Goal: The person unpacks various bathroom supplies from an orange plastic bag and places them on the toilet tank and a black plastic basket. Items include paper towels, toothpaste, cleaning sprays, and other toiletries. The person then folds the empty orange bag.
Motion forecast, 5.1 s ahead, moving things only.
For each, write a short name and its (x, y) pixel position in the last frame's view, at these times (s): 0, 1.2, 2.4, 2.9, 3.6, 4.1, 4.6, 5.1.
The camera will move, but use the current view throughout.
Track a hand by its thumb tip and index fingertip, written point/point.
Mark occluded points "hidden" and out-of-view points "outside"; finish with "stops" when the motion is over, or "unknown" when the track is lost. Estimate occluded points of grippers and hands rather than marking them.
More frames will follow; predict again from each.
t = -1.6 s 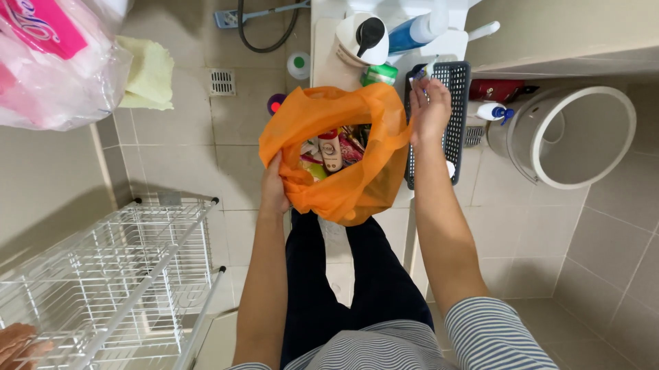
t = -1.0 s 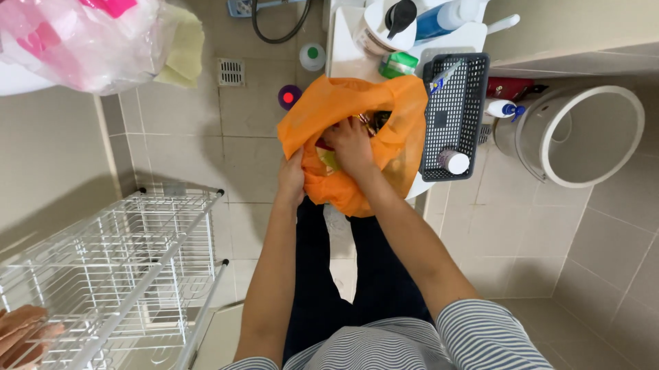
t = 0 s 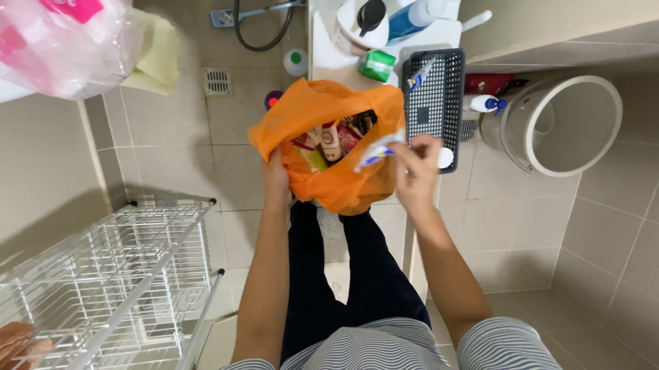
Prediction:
blue and white sachet: (377, 152) (414, 88) (417, 73) (416, 62) stops
white and green sachet: hidden hidden hidden hidden hidden (347, 143) (462, 103) (419, 82)
left hand: (275, 143)/(278, 135) (277, 146)/(277, 139) (279, 145)/(279, 138) (277, 144)/(278, 137) (283, 145)/(291, 141) (298, 137)/(298, 129) (307, 137)/(295, 125) (284, 145)/(288, 140)
right hand: (401, 155)/(391, 146) (424, 91)/(415, 56) (423, 93)/(419, 70) (420, 101)/(428, 71) (319, 141)/(318, 127) (362, 153)/(356, 143) (465, 128)/(470, 112) (409, 95)/(422, 75)

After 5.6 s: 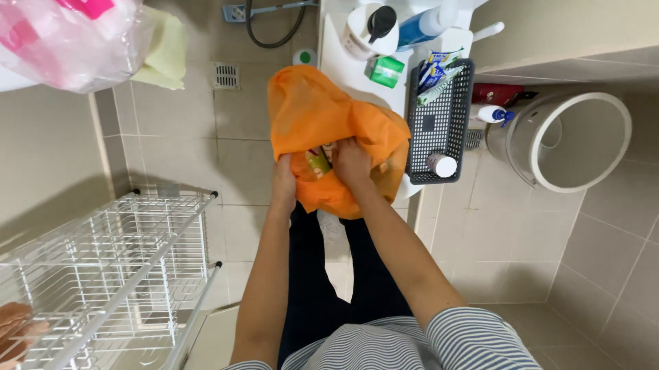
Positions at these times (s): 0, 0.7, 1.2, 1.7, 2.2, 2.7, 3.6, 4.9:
orange bag: (336, 140) (337, 145) (344, 148) (353, 148) (348, 144) (345, 127) (339, 133) (347, 138)
Colgate toothpaste tube: (335, 153) (331, 160) (507, 94) (483, 30) (473, 30) (478, 27) stops
small dark red sachet: hidden hidden hidden hidden hidden hidden (344, 130) (423, 100)
left hand: (285, 151)/(298, 145) (293, 139)/(299, 129) (307, 150)/(311, 143) (313, 147)/(317, 146) (295, 138)/(301, 134) (295, 119)/(307, 114) (290, 122)/(304, 116) (296, 139)/(297, 129)
right hand: (331, 152)/(335, 138) (339, 171)/(344, 165) (506, 102)/(521, 91) (490, 34)/(489, 44) (476, 38)/(497, 27) (344, 141)/(349, 124) (354, 140)/(355, 134) (420, 113)/(422, 108)

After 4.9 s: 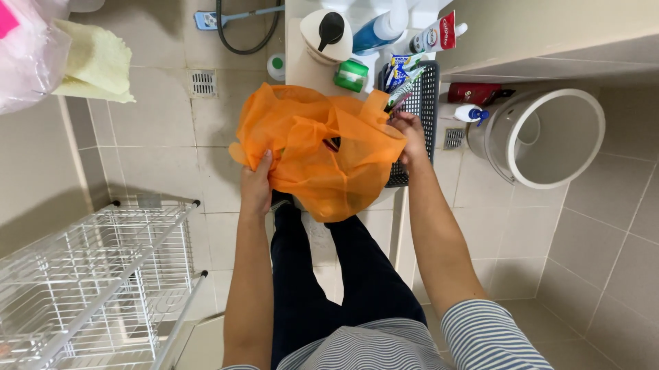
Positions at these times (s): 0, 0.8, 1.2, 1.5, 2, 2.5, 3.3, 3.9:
orange bag: (321, 149) (326, 154) (323, 154) (323, 150) (333, 158) (328, 161) stops
left hand: (268, 152)/(270, 141) (274, 150)/(296, 147) (268, 149)/(281, 154) (304, 162)/(288, 128) (296, 147)/(292, 152) (303, 151)/(303, 152) (277, 153)/(290, 154) (285, 154)/(289, 147)
right hand: (396, 120)/(398, 114) (352, 197)/(363, 182) (369, 136)/(373, 132) (359, 133)/(370, 126) (345, 176)/(379, 152) (374, 197)/(371, 183) (422, 176)/(420, 179) (422, 172)/(438, 151)

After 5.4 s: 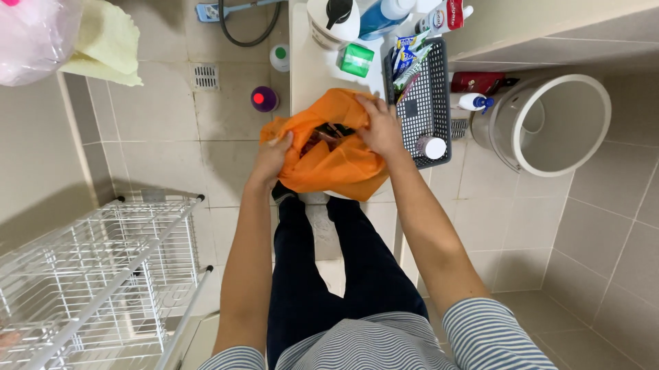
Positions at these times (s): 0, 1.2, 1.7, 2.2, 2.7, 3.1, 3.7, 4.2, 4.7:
Dove sachet with yellow strip: hidden (308, 148) (378, 135) (406, 113) (400, 99) (400, 94) (409, 89) stops
left hand: (289, 132)/(298, 136) (266, 133)/(285, 125) (269, 134)/(289, 127) (269, 134)/(288, 127) (261, 136)/(278, 126) (259, 137)/(275, 128) (265, 135)/(282, 130) (266, 135)/(281, 130) (271, 127)/(287, 125)
right hand: (359, 132)/(359, 95) (308, 152)/(310, 149) (403, 135)/(403, 138) (423, 110)/(423, 109) (411, 93)/(409, 91) (402, 101)/(429, 81) (396, 114)/(401, 102) (342, 152)/(350, 134) (322, 146)/(328, 125)

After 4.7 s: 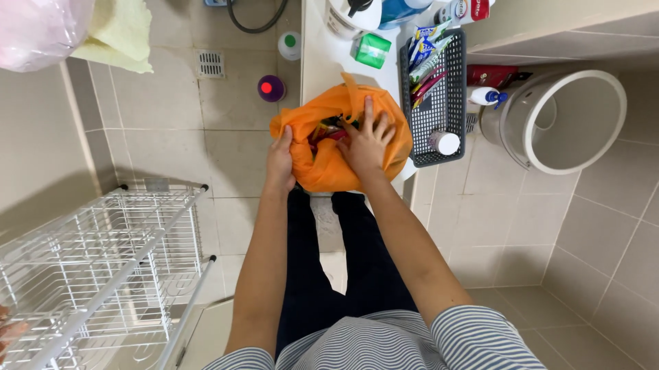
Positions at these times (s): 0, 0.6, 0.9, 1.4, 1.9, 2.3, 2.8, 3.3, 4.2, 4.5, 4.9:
pink sachet with yellow strip: (335, 134) (360, 140) (392, 124) (402, 125) (459, 98) (453, 116) (438, 102) (439, 101) (432, 100) stops
left hand: (287, 126)/(302, 123) (280, 127)/(295, 121) (280, 128)/(294, 122) (288, 128)/(299, 125) (286, 133)/(295, 130) (279, 135)/(288, 133) (280, 136)/(290, 133) (280, 136)/(291, 134) (281, 136)/(292, 134) (282, 135)/(292, 134) (289, 139)/(300, 134)
right hand: (337, 144)/(343, 123) (358, 147)/(359, 140) (410, 135)/(413, 136) (408, 133)/(411, 127) (479, 110)/(487, 108) (462, 106)/(464, 105) (444, 100)/(442, 92) (446, 107)/(451, 92) (440, 109)/(456, 95) (417, 116)/(422, 92) (431, 104)/(437, 93)

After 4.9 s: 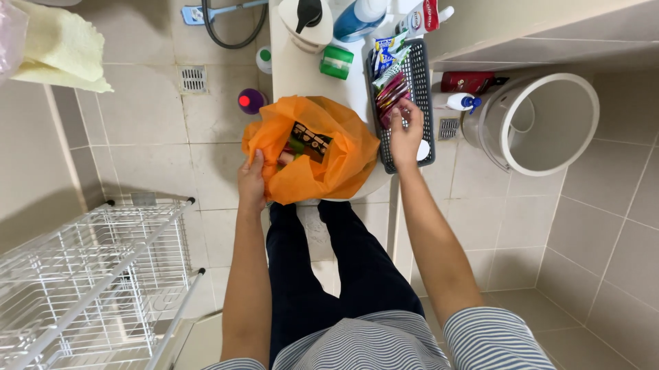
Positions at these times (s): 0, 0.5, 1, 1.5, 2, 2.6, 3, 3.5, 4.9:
bright pink sachet: hidden hidden hidden hidden (290, 152) (396, 132) (401, 130) (389, 124) (390, 122)
right hand: (395, 111)/(401, 100) (331, 186)/(332, 153) (285, 160)/(288, 143) (285, 161)/(289, 138) (302, 154)/(303, 148) (420, 148)/(421, 147) (408, 137)/(409, 139) (376, 139)/(377, 141) (285, 171)/(285, 161)

